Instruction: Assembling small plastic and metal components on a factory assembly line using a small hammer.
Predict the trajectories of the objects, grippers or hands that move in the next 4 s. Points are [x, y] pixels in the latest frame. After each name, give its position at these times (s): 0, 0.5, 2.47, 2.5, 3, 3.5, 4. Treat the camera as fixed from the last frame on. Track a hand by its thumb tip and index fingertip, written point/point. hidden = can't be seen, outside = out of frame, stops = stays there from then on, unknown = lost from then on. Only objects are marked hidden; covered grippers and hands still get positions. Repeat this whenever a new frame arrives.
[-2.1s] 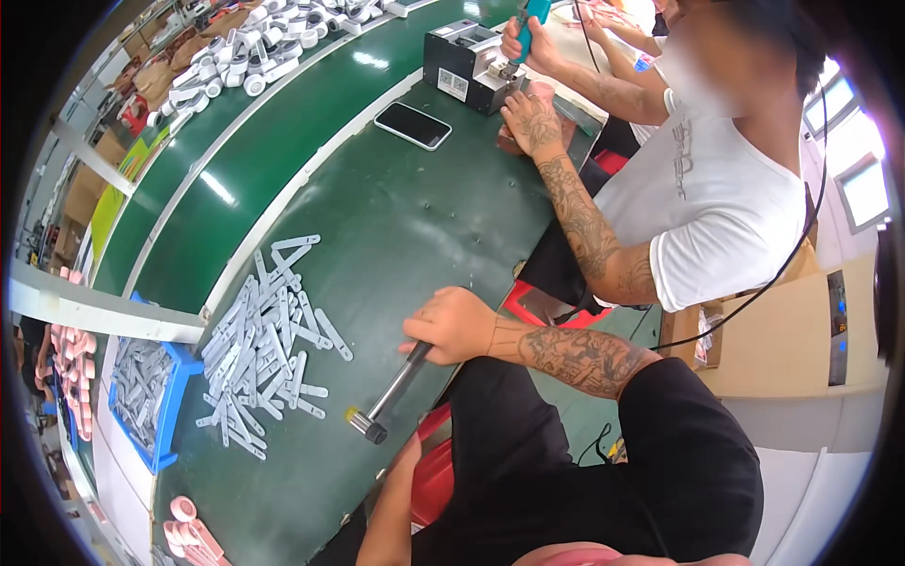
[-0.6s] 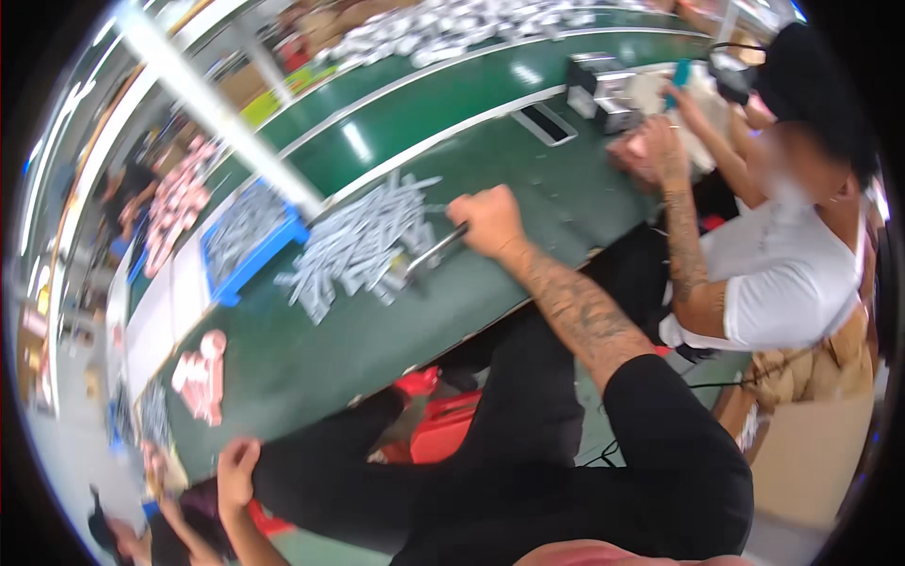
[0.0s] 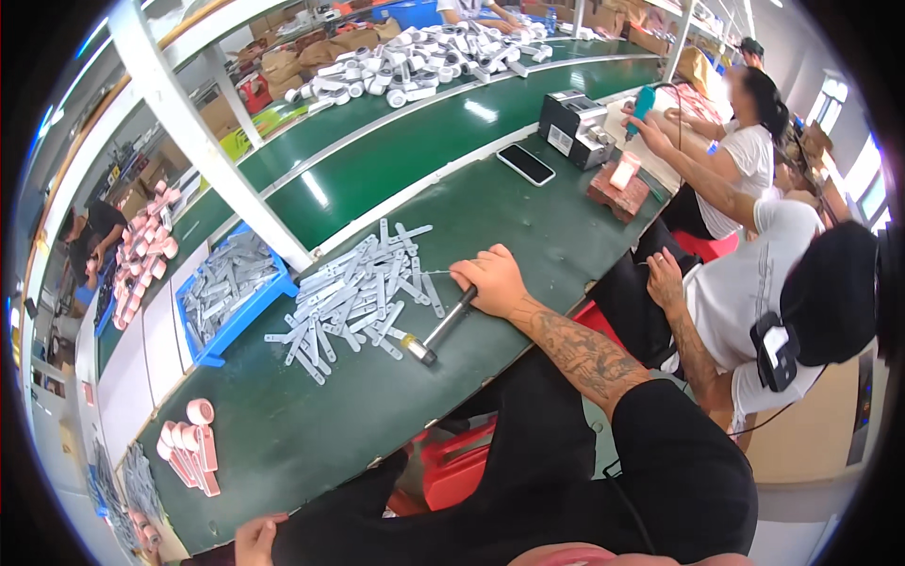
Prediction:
small hammer with yellow tip and black grip: [448, 320] [456, 340] [436, 350] [439, 349] [443, 345] [445, 346] [455, 353]
flat grey strip with rounded ends: hidden hidden [267, 359] [277, 360] [313, 379] [333, 405] [325, 417]
flat grey strip with rounded ends: [437, 272] [438, 290] hidden hidden hidden hidden hidden
left hand: [270, 520]/[278, 525] [320, 372]/[318, 369] [268, 379]/[268, 374] [274, 379]/[275, 374] [298, 394]/[312, 384] [323, 416]/[335, 408] [330, 415]/[325, 413]
right hand: [458, 275]/[457, 272] [455, 284]/[452, 279] [440, 306]/[454, 308] [443, 305]/[457, 307] [449, 303]/[462, 305] stops

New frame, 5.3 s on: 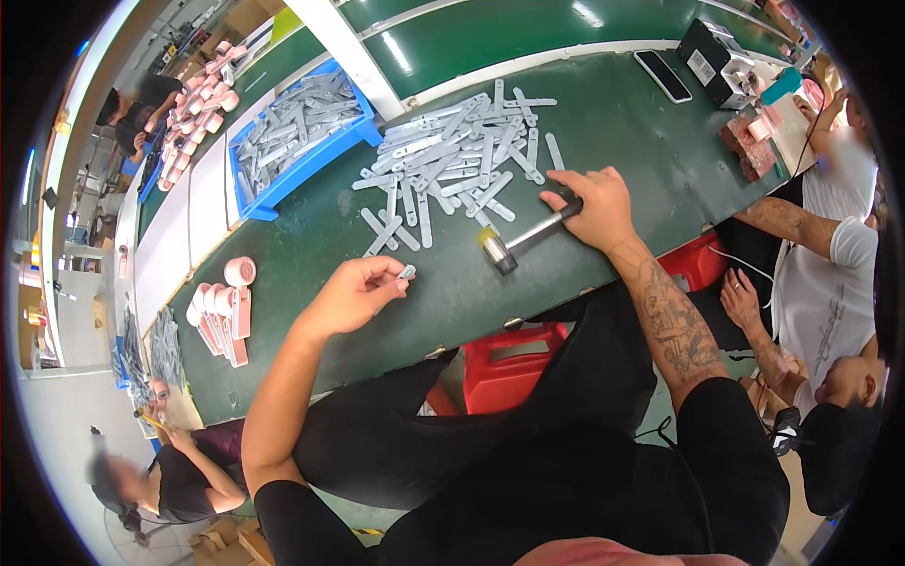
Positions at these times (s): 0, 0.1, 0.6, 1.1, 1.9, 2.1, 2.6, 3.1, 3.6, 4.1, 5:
small hammer with yellow tip and black grip: [534, 232] [521, 218] [521, 234] [490, 233] [448, 275] [448, 286] [446, 275] [457, 290] [465, 280] [462, 279] [463, 272]
flat grey strip with rounded ends: hidden hidden [524, 175] [502, 193] [464, 225] [463, 236] [458, 230] [467, 245] [476, 232] stops
left hand: [403, 284]/[406, 283] [403, 284]/[409, 277] [394, 275]/[405, 254] [385, 268]/[390, 231] [238, 351]/[279, 344] [241, 350]/[277, 347] [239, 355]/[272, 357] [256, 349]/[285, 356] [268, 347]/[293, 353] [264, 354]/[289, 360] [261, 354]/[287, 360]
right hand: [546, 195]/[552, 177] [536, 190]/[544, 174] [545, 180]/[549, 180] [523, 194]/[528, 193] [489, 243]/[491, 245] [490, 255]/[490, 251] [486, 254]/[487, 241] [494, 265]/[496, 260] [507, 251]/[507, 247] stops

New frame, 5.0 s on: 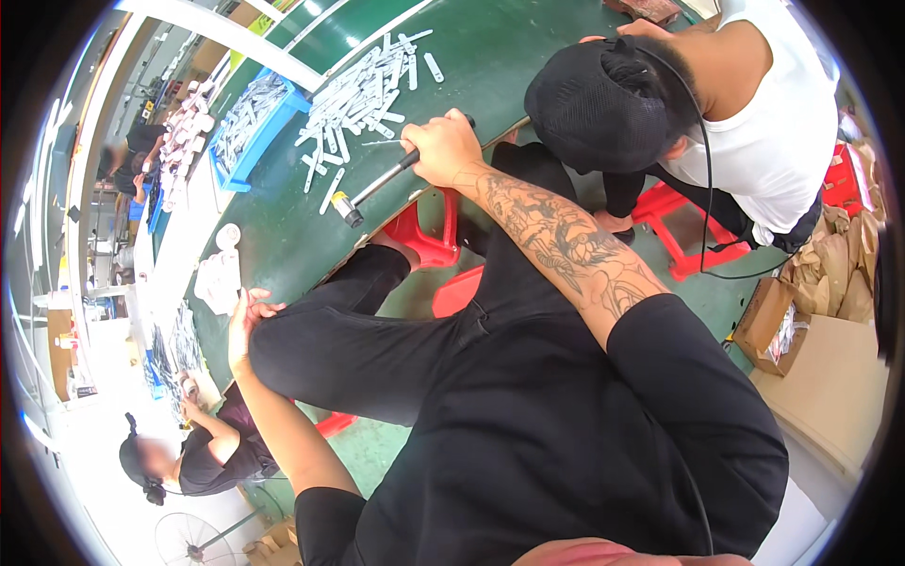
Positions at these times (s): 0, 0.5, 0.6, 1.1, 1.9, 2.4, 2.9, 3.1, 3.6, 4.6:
small hammer with yellow tip and black grip: [382, 180] [379, 183] [376, 185] [378, 184] [385, 181] [376, 189] [378, 189] [382, 194] [383, 185] [359, 160]
right hand: [415, 157]/[411, 150] [413, 162]/[411, 150] [412, 162]/[410, 151] [413, 160]/[409, 152] [416, 152]/[412, 149] [408, 164]/[405, 155] [410, 164]/[408, 155] [409, 158]/[409, 155] [417, 158]/[413, 151] [386, 159]/[390, 132]

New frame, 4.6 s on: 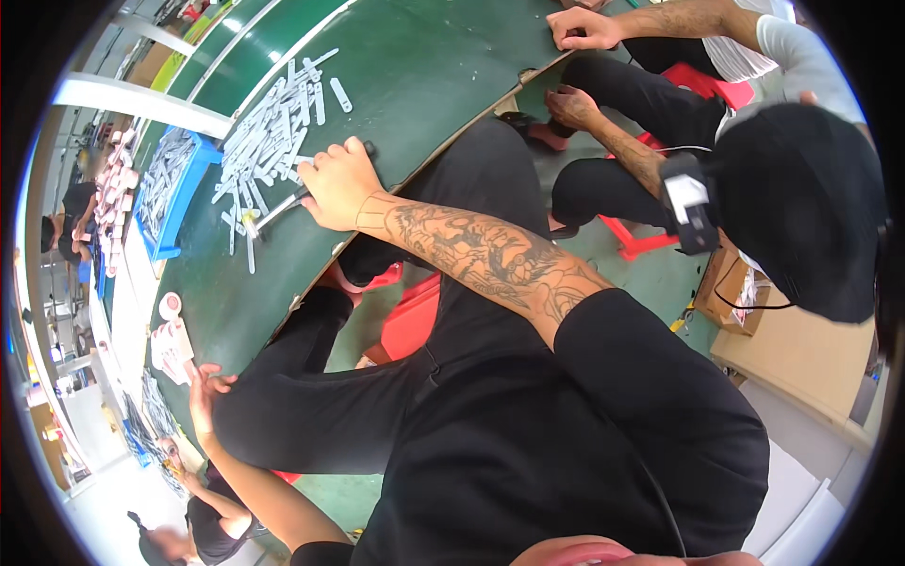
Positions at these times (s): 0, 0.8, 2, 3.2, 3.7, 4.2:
small hammer with yellow tip and black grip: [280, 209] [282, 210] [366, 225] [330, 269] [344, 254] [347, 254]
flat grey strip with rounded ends: [290, 175] hidden [331, 193] [310, 242] stops
left hand: [189, 366]/[212, 368] [181, 370]/[200, 370] [235, 355]/[254, 357] [307, 241]/[326, 257] [307, 255]/[311, 256] [313, 257]/[317, 233]
right hand: [307, 202]/[307, 173] [304, 204]/[303, 189] [349, 185]/[355, 177] [309, 239]/[308, 225] [334, 228]/[338, 205] [331, 232]/[328, 207]

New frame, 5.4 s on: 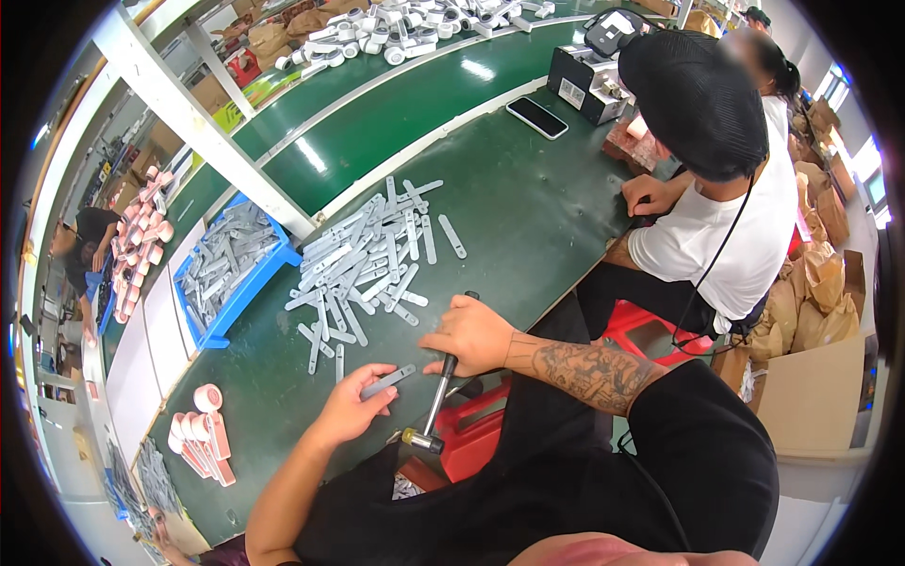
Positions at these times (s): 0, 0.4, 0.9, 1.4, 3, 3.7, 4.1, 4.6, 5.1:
small hammer with yellow tip and black grip: [440, 393] [440, 392] [440, 394] [443, 396] [439, 385] [367, 381] [366, 363] [362, 364] [375, 363]
flat grey strip with rounded ends: [387, 382] [386, 380] [384, 378] [388, 376] [387, 360] hidden hidden hidden hidden
left hand: [394, 392]/[396, 372] [391, 391]/[391, 364] [389, 387]/[392, 368] [393, 389]/[396, 368] [380, 380]/[392, 363] [227, 497]/[240, 503] [200, 480]/[211, 494] [205, 478]/[214, 491] [228, 474]/[233, 482]
right hand: [432, 372]/[429, 346] [432, 371]/[429, 346] [432, 372]/[428, 347] [433, 371]/[428, 353] [428, 360]/[422, 341] [390, 348]/[395, 338] [390, 333]/[391, 336] [389, 336]/[386, 334] [403, 337]/[402, 335]

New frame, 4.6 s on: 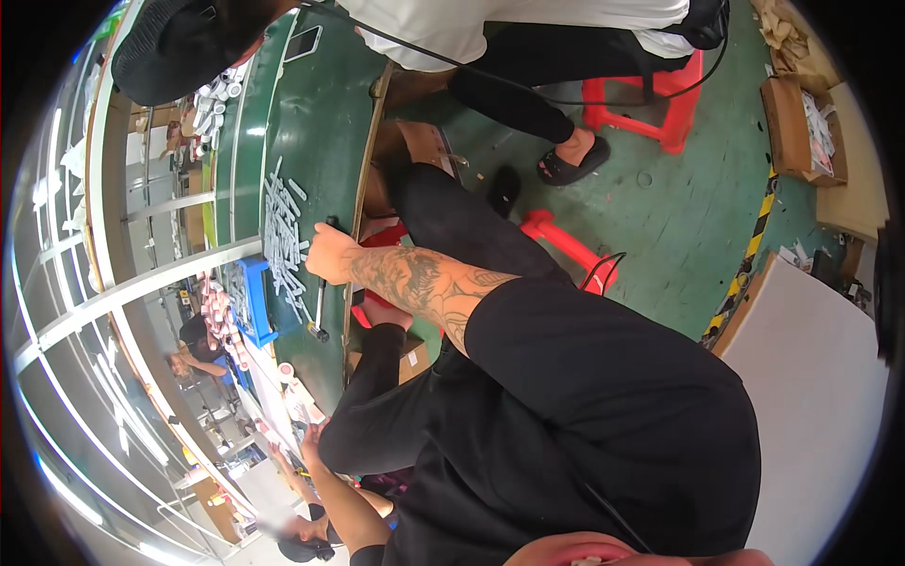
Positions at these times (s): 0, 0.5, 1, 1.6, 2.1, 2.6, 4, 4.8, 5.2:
small hammer with yellow tip and black grip: [321, 299] [332, 291] [342, 288] [335, 273] [349, 304] [351, 312] [340, 298] [341, 297] [343, 306]
flat grey strip with rounded ends: hidden hidden [328, 399] [336, 402] [339, 368] [346, 371] [359, 369] [314, 329] [311, 337]
left hand: [303, 423]/[311, 428] [321, 413]/[326, 417] [328, 409]/[339, 412] [327, 414]/[344, 420] [336, 373]/[346, 374] [344, 370]/[351, 371] [356, 375]/[361, 363] [313, 330]/[311, 325] [308, 341]/[312, 337]
right hand: [328, 269]/[327, 268] [341, 262]/[340, 261] [342, 261]/[347, 254] [317, 259]/[312, 248] [335, 290]/[333, 279] [346, 302]/[341, 290] [331, 280]/[327, 272] [326, 275]/[325, 271] [333, 281]/[329, 279]

